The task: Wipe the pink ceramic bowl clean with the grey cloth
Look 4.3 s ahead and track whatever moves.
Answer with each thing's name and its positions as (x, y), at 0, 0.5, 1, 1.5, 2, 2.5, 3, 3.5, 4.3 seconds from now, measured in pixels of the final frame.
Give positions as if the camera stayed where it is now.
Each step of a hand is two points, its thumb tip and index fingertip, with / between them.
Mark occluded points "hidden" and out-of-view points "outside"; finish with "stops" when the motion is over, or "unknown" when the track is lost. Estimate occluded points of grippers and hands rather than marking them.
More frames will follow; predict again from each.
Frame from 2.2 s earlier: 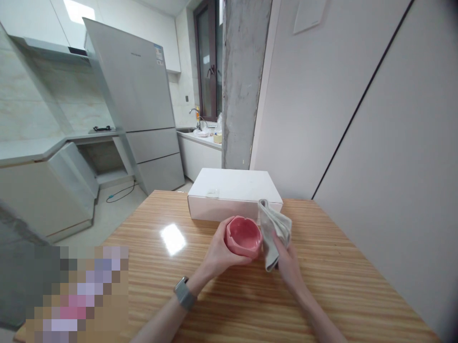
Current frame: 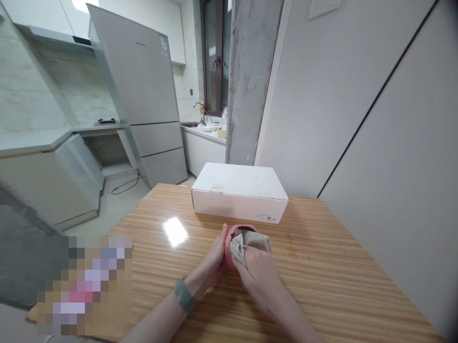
pink ceramic bowl: (238, 244) (240, 240) (239, 234) (241, 237) (239, 233) (242, 240) (243, 232) (243, 239) (242, 237)
grey cloth: (249, 244) (255, 239) (251, 235) (252, 240) (251, 239) (254, 244) (251, 240) (252, 247) (252, 247)
left hand: (229, 223)/(248, 230) (239, 234)/(249, 233) (231, 227)/(241, 222) (233, 231)/(245, 234) (230, 227)/(242, 229) (232, 233)/(240, 240) (235, 234)/(244, 231) (229, 228)/(245, 237) (231, 230)/(244, 231)
right hand: (234, 251)/(231, 261) (238, 239)/(231, 240) (235, 233)/(234, 245) (235, 236)/(236, 250) (233, 237)/(233, 247) (238, 241)/(238, 258) (239, 238)/(238, 249) (241, 245)/(246, 259) (247, 251)/(248, 258)

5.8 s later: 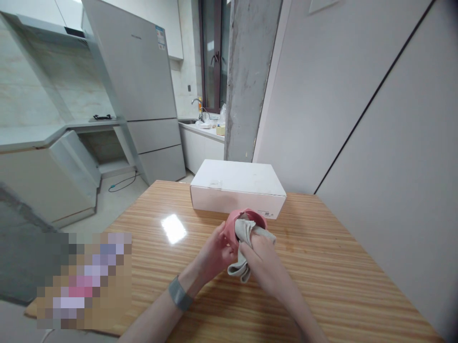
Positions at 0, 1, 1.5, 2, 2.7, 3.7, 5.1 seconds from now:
pink ceramic bowl: (242, 229) (242, 230) (238, 228) (232, 227) (239, 241) (246, 248) (241, 236)
grey cloth: (248, 240) (247, 241) (244, 239) (289, 214) (257, 228) (258, 225) (258, 224)
left hand: (228, 224)/(240, 228) (231, 227)/(241, 233) (227, 221)/(243, 220) (215, 213)/(232, 212) (223, 219)/(242, 228) (230, 225)/(245, 233) (232, 230)/(237, 233)
right hand: (243, 242)/(240, 247) (244, 241)/(246, 248) (241, 242)/(240, 246) (298, 209)/(293, 204) (257, 220)/(246, 221) (263, 224)/(255, 222) (262, 225)/(255, 218)

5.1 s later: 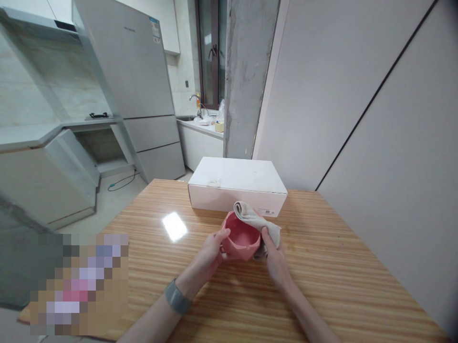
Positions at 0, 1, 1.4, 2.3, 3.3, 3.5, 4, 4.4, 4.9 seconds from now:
pink ceramic bowl: (240, 236) (242, 237) (245, 236) (241, 234) (240, 233) (241, 234) (246, 248) (241, 235) (247, 243)
left hand: (231, 229)/(237, 233) (229, 228)/(232, 231) (230, 228)/(236, 230) (232, 231)/(239, 226) (231, 229)/(238, 227) (231, 229)/(238, 226) (230, 230)/(238, 228) (227, 228)/(228, 230) (230, 227)/(240, 238)

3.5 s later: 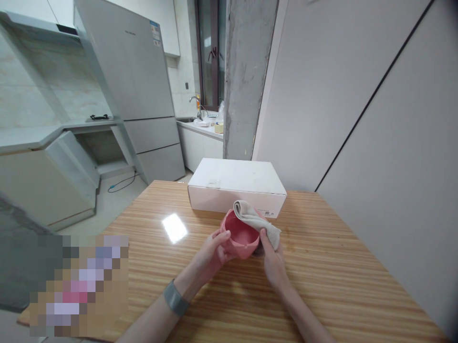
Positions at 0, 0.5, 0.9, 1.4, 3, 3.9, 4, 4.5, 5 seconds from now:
pink ceramic bowl: (240, 235) (246, 249) (241, 236) (247, 244) (245, 236) (239, 246) (239, 246) (236, 240) (238, 232)
grey cloth: (258, 223) (258, 222) (258, 223) (260, 221) (262, 223) (259, 221) (259, 221) (260, 231) (259, 233)
left hand: (231, 230)/(238, 227) (230, 231)/(238, 229) (227, 229)/(228, 231) (230, 228)/(240, 239) (234, 236)/(236, 227) (218, 224)/(236, 230) (217, 224)/(236, 230) (217, 220)/(233, 226) (221, 220)/(236, 223)
right hand: (261, 226)/(256, 216) (263, 224)/(257, 222) (261, 228)/(255, 217) (265, 220)/(258, 220) (265, 228)/(261, 216) (265, 224)/(248, 223) (266, 224)/(246, 224) (265, 225)/(244, 221) unknown

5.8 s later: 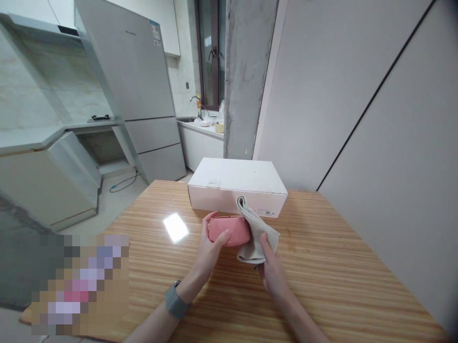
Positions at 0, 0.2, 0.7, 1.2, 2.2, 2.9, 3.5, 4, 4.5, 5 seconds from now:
pink ceramic bowl: (230, 232) (236, 230) (237, 234) (230, 230) (239, 230) (241, 233) (234, 234) (231, 230) (239, 227) (236, 235)
grey cloth: (258, 234) (264, 232) (266, 231) (266, 232) (266, 232) (268, 232) (261, 234) (258, 235) (269, 232) (265, 234)
left hand: (229, 229)/(217, 213) (223, 224)/(220, 209) (232, 237)/(224, 209) (232, 230)/(217, 210) (228, 232)/(233, 217) (223, 224)/(225, 212) (224, 226)/(229, 221) (224, 224)/(223, 221) (221, 221)/(233, 218) (232, 233)/(227, 219)
right hand: (260, 232)/(253, 224) (265, 228)/(258, 222) (273, 221)/(257, 217) unknown

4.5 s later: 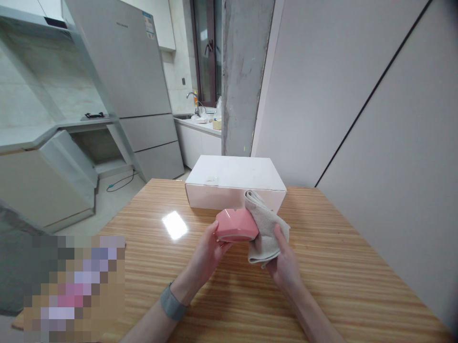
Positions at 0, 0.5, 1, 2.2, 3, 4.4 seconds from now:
pink ceramic bowl: (237, 226) (235, 234) (231, 233) (237, 229) (240, 223) (232, 228)
left hand: (219, 220)/(231, 217) (230, 232)/(225, 217) (234, 237)/(222, 214) (228, 229)/(219, 219) (219, 219)/(223, 212) (237, 236)/(220, 211)
right hand: (273, 223)/(261, 222) (268, 222)/(254, 221) (262, 226)/(253, 224) (270, 223)/(256, 220) (270, 222)/(259, 219) (262, 232)/(255, 228)

